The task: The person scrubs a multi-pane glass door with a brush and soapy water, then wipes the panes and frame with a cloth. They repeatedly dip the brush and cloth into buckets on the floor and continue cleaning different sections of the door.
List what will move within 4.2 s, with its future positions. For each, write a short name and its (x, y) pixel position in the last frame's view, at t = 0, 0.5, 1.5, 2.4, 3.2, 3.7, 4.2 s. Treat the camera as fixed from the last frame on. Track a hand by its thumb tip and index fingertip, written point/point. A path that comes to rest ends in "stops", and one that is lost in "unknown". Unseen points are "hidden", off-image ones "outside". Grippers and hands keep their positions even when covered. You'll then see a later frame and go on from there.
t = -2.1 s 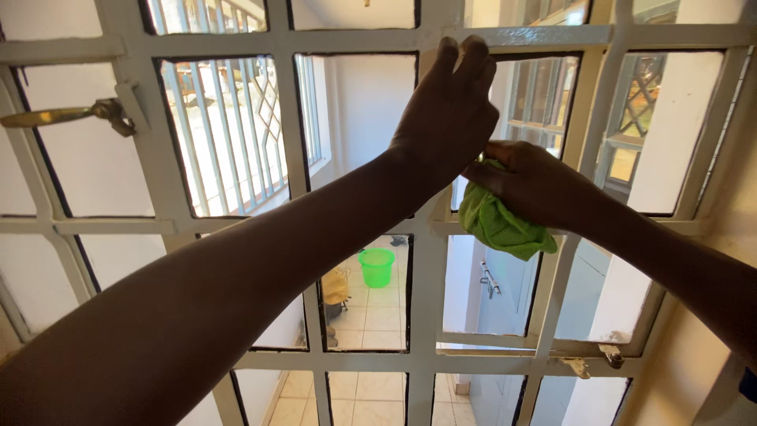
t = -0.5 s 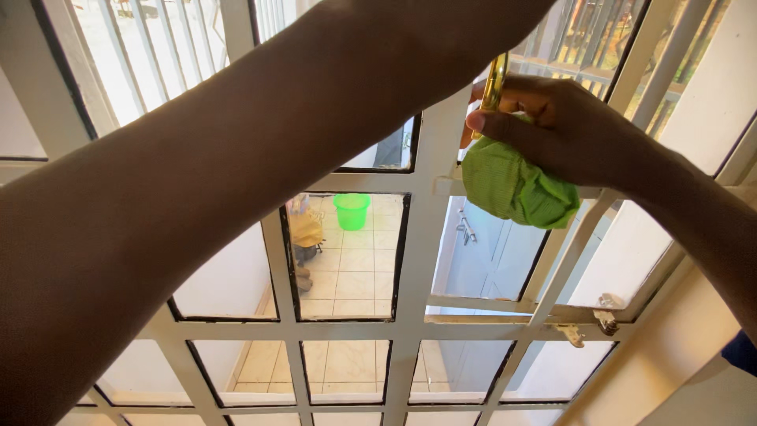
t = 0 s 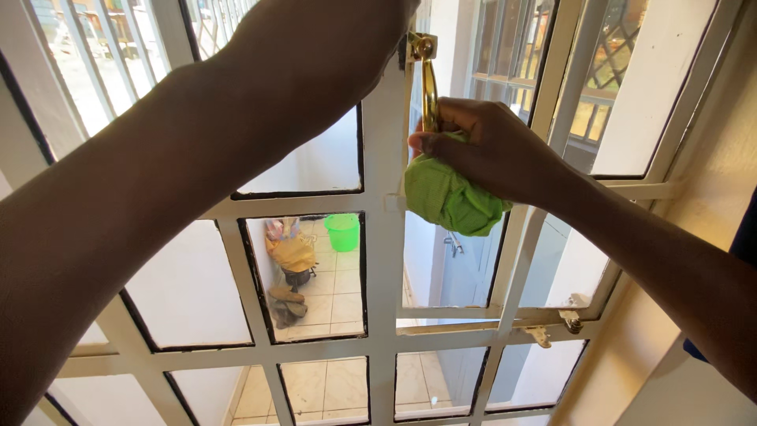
green cloth: (452, 195) (460, 200) (411, 170) (430, 63) outside (467, 47) (405, 151)
brass window handle: (428, 92) (427, 86) (390, 68) (400, 101) (407, 52) (426, 90) (378, 90)
left hand: (378, 31)/(378, 32) (371, 27)/(365, 30) (348, 31)/(347, 33) (394, 220)/(406, 192) (415, 144)/(416, 119) (444, 204)/(438, 170) (357, 83)/(359, 33)
right hand: (415, 142)/(424, 151) (419, 125)/(425, 149) (381, 86)/(391, 123) (435, 101)/(432, 39) outside (463, 110)/(455, 63) (385, 125)/(400, 134)

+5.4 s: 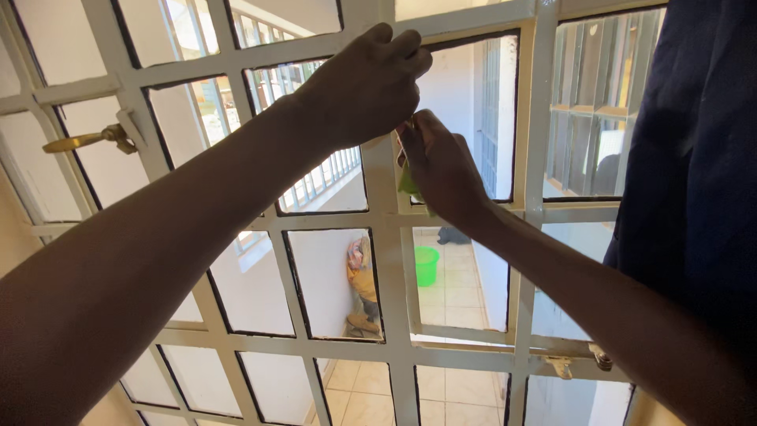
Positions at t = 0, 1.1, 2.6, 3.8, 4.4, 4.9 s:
green cloth: (409, 180) (420, 193) (351, 205) (382, 205) (446, 116) (431, 161)
brass window handle: (408, 128) (414, 132) (411, 140) (405, 142) (396, 157) (423, 116)
left hand: (393, 103)/(383, 98) (404, 123)/(394, 112) (393, 111)/(388, 102) (371, 86)/(375, 63) (389, 146)/(388, 119) (429, 245)/(433, 223)
right hand: (400, 126)/(404, 145) (411, 135)/(408, 167) (394, 155)/(386, 189) (389, 161)/(389, 199) (443, 122)/(464, 105) (469, 179)/(469, 155)

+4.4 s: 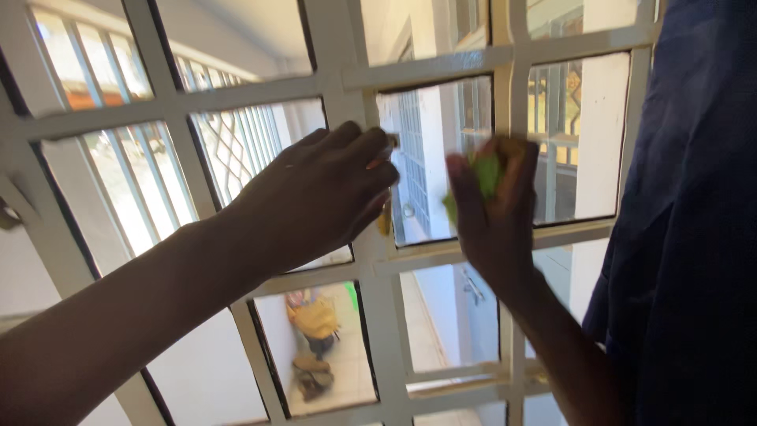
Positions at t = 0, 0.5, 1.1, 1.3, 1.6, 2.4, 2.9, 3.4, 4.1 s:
green cloth: (478, 180) (455, 224) outside outside outside outside outside hidden hidden
brass window handle: (386, 207) (413, 164) stops
left hand: (392, 202)/(388, 173) (446, 311)/(446, 284) outside outside outside outside outside outside outside
right hand: (443, 173)/(460, 155) (468, 229)/(463, 204) outside outside outside outside outside outside outside

